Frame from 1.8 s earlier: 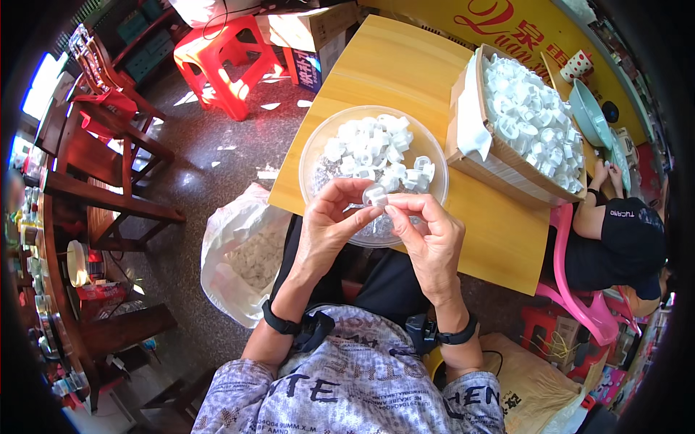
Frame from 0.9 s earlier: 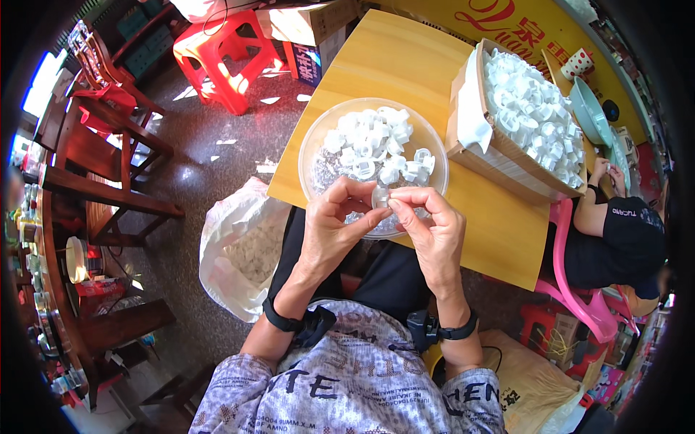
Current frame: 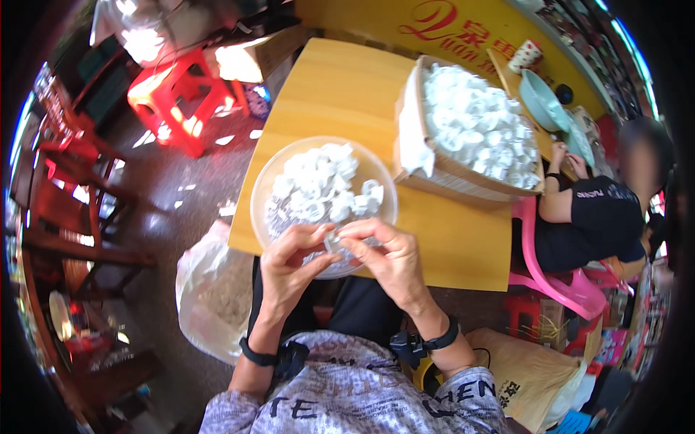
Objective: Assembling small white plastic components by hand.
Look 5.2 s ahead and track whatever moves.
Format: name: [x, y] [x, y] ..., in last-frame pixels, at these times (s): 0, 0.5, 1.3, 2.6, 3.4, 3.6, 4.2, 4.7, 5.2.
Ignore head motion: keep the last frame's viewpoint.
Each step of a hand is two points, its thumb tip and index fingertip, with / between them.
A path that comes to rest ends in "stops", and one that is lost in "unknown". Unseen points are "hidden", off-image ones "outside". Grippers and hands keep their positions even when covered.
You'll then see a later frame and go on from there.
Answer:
small white plastic cap: [335, 241] [496, 83] hidden hidden hidden hidden hidden hidden hidden
small white plastic cap: hidden hidden hidden [349, 202] [309, 211] [311, 211] [320, 226] [323, 227] [327, 230]
left hand: [335, 260]/[328, 237] [325, 244]/[316, 210] [312, 240]/[312, 221] [325, 227]/[324, 207] [309, 221]/[298, 194] [312, 227]/[301, 195] [321, 233]/[318, 220] [330, 242]/[325, 228] [328, 237]/[327, 231]
right hand: [348, 243]/[345, 239] [507, 82]/[508, 85] [497, 83]/[495, 82] [363, 198]/[359, 203] [341, 229]/[343, 223] [341, 230]/[342, 224] [351, 218]/[345, 215] [346, 225]/[340, 221] [346, 232]/[347, 228]

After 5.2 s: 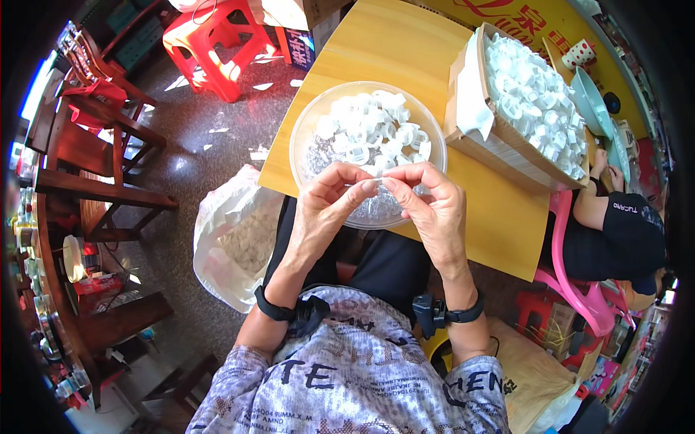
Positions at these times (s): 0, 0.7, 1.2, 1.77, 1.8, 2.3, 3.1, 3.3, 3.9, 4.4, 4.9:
small white plastic cap: [369, 179] [370, 172] [367, 172] [367, 176] [367, 176] [374, 183] [429, 144] [525, 46] hidden hidden hidden
left hand: [370, 187]/[369, 180] [373, 189]/[362, 151] [371, 190]/[360, 160] [374, 192]/[360, 165] [375, 193]/[360, 165] [376, 204]/[365, 170] [370, 201]/[363, 160] [367, 194]/[363, 158] [359, 195]/[365, 179] [360, 182]/[361, 157] [362, 182]/[362, 156]
right hand: [390, 183]/[391, 180] [387, 185]/[393, 180] [385, 187]/[390, 180] [387, 189]/[391, 182] [387, 189]/[392, 182] [392, 191]/[396, 186] [438, 152]/[442, 150] [532, 46]/[536, 53] [488, 36]/[490, 36] [442, 93]/[447, 83] [410, 167]/[419, 161]

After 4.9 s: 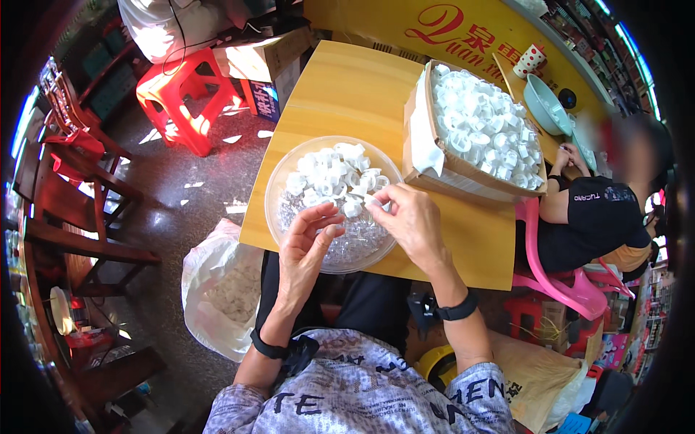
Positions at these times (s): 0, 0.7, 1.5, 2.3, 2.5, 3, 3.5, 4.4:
small white plastic cap: [372, 202] [314, 208] [348, 197] [323, 214] [327, 216] [341, 223] [344, 228] [343, 236]
left hand: [334, 229]/[331, 205] [317, 218]/[310, 196] [346, 211]/[344, 180] [324, 219]/[323, 208] [328, 221]/[325, 209] [337, 231]/[340, 217] [343, 232]/[344, 221] [339, 237]/[339, 231]
right hand: [376, 208]/[383, 202] [566, 174]/[566, 150] [363, 223]/[364, 217] [355, 234]/[353, 226] [358, 233]/[353, 222] [369, 227]/[359, 218] [363, 225]/[357, 219] [357, 236]/[355, 230]

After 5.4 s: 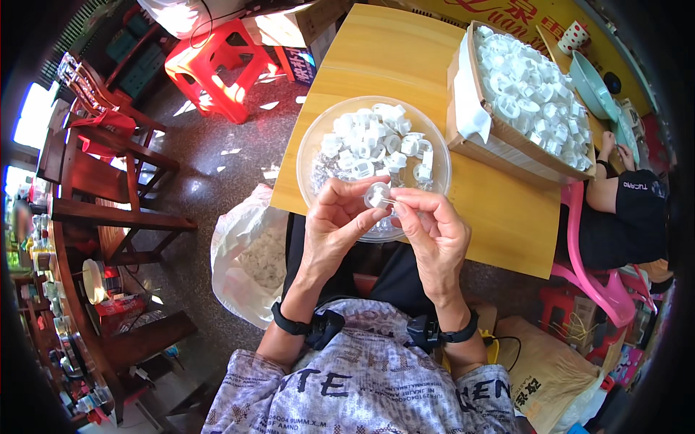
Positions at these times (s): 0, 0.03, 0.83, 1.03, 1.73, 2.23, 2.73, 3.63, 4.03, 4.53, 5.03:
small white plastic cap: [378, 195] [378, 196] [384, 199] [382, 199] [380, 199] [380, 199] [381, 201] [386, 206] [391, 207] [543, 61] hidden
left hand: [379, 211]/[367, 193] [380, 212]/[367, 193] [373, 205]/[369, 194] [372, 204]/[365, 192] [370, 204]/[364, 191] [369, 204]/[363, 190] [371, 206]/[366, 187] [380, 224]/[377, 193] [386, 224]/[378, 207] [367, 199]/[371, 179] [371, 196]/[376, 180]
right hand: [401, 209]/[402, 199] [402, 209]/[402, 199] [403, 209]/[406, 201] [403, 210]/[404, 202] [395, 215]/[399, 203] [398, 215]/[400, 203] [398, 216]/[401, 204] [405, 212]/[404, 205] [406, 209]/[403, 202] [547, 60]/[549, 63] [528, 45]/[527, 42]

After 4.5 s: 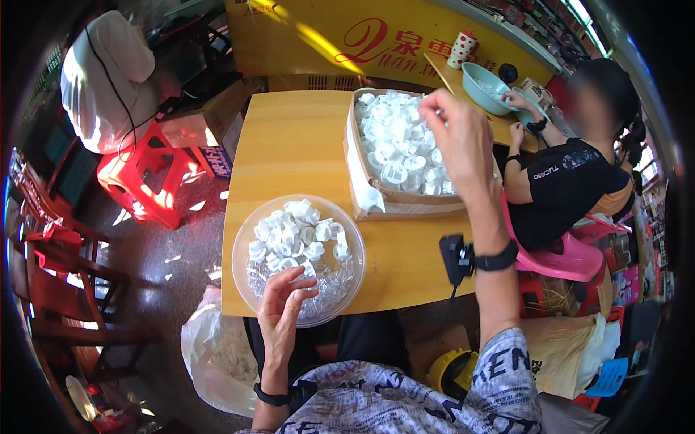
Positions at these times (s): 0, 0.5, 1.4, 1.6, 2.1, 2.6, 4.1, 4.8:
small white plastic cap: hidden hidden [317, 247] [323, 241] [287, 281] [283, 279] [307, 285] [309, 290]
left hand: [299, 290]/[297, 271] [302, 286]/[302, 271] [299, 279]/[295, 260] [298, 279]/[294, 261] [284, 286]/[284, 260] [280, 285]/[275, 256] [307, 293]/[303, 266] [306, 296]/[305, 266]
right hand: [425, 109]/[428, 109] [407, 96]/[407, 92] [325, 252]/[318, 234] [330, 254]/[326, 238] [326, 286]/[323, 269] [330, 281]/[331, 278] [326, 292]/[326, 285] [327, 296]/[327, 290]

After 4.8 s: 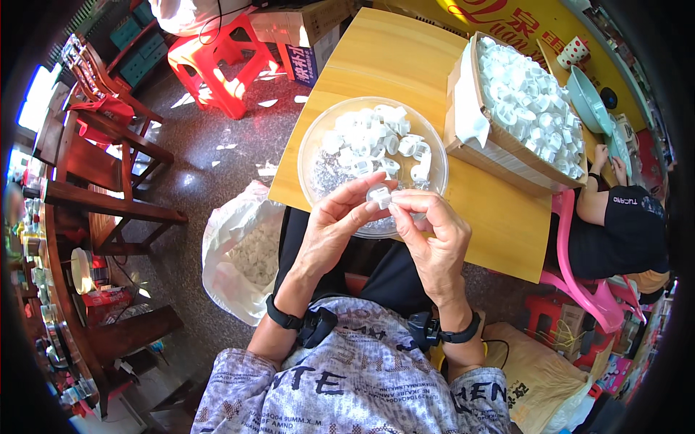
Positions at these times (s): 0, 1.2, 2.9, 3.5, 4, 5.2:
small white plastic cap: [379, 197] [384, 206] [560, 166] hidden hidden hidden
small white plastic cap: [420, 174] [420, 174] [420, 174] [421, 173] [414, 170] [371, 187]
left hand: [373, 204]/[381, 173] [382, 224]/[383, 181] [366, 209]/[371, 194] [372, 196]/[372, 170] [374, 200]/[380, 182] [364, 187]/[370, 168]
right hand: [398, 210]/[401, 202] [406, 214]/[408, 206] [559, 168]/[564, 167] [421, 184]/[423, 175] [415, 172]/[420, 166] [401, 185]/[403, 182]

